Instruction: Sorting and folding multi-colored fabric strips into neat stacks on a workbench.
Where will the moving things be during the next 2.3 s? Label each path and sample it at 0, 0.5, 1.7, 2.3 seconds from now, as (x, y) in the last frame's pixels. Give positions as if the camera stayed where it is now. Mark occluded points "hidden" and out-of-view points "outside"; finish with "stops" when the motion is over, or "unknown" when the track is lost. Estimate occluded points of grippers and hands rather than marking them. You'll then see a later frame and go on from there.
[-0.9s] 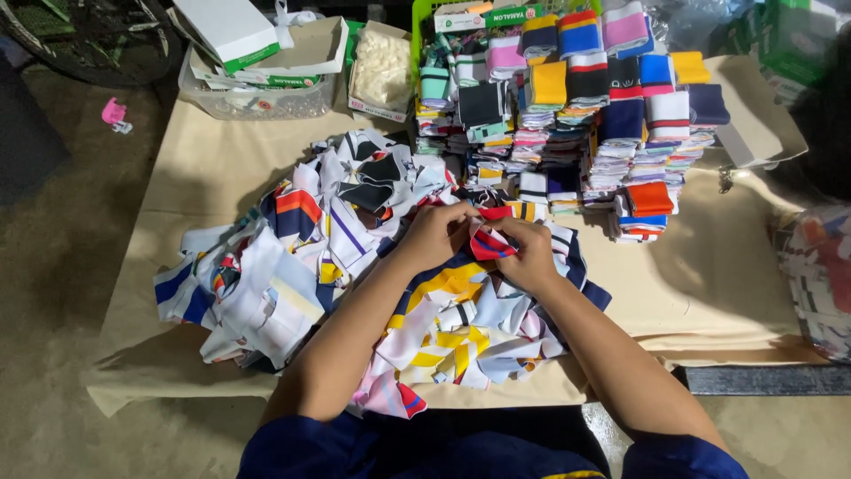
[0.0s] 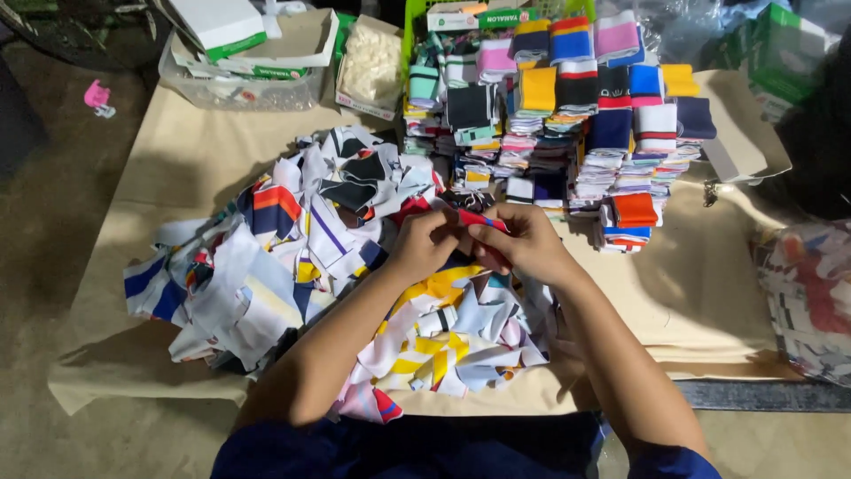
red fabric strip with blue stripe: (481, 226) (477, 235) (464, 225) (465, 225)

